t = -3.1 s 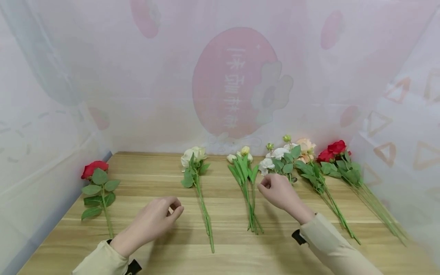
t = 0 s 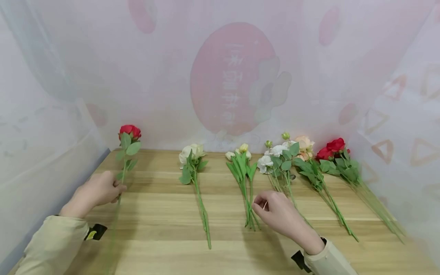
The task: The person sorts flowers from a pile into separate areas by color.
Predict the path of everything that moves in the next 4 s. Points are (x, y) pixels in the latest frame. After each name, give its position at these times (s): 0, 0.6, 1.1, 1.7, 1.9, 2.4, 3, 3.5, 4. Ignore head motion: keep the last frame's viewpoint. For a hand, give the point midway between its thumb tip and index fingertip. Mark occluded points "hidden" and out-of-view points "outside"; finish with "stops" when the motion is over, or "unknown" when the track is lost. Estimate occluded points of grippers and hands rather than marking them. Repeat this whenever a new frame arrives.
single red rose with a long leafy stem: (124, 170) (161, 159) (200, 165) (228, 163) (235, 166) (236, 168) (294, 162) (340, 162) (354, 165)
left hand: (117, 193) (160, 183) (202, 188) (231, 192) (233, 194) (228, 191) (175, 174) (157, 177) (165, 183)
right hand: (248, 206) (248, 203) (231, 202) (229, 205) (228, 206) (232, 208) (293, 194) (340, 187) (361, 189)

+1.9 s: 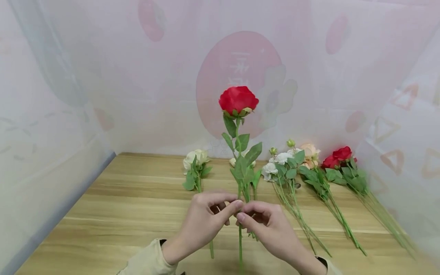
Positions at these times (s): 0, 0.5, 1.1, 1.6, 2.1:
single red rose with a long leafy stem: (240, 175) (241, 178) (300, 171) (347, 171) (361, 175)
left hand: (237, 203) (232, 199) (179, 181) (160, 183) (168, 189)
right hand: (232, 216) (236, 217) (298, 203) (347, 197) (369, 199)

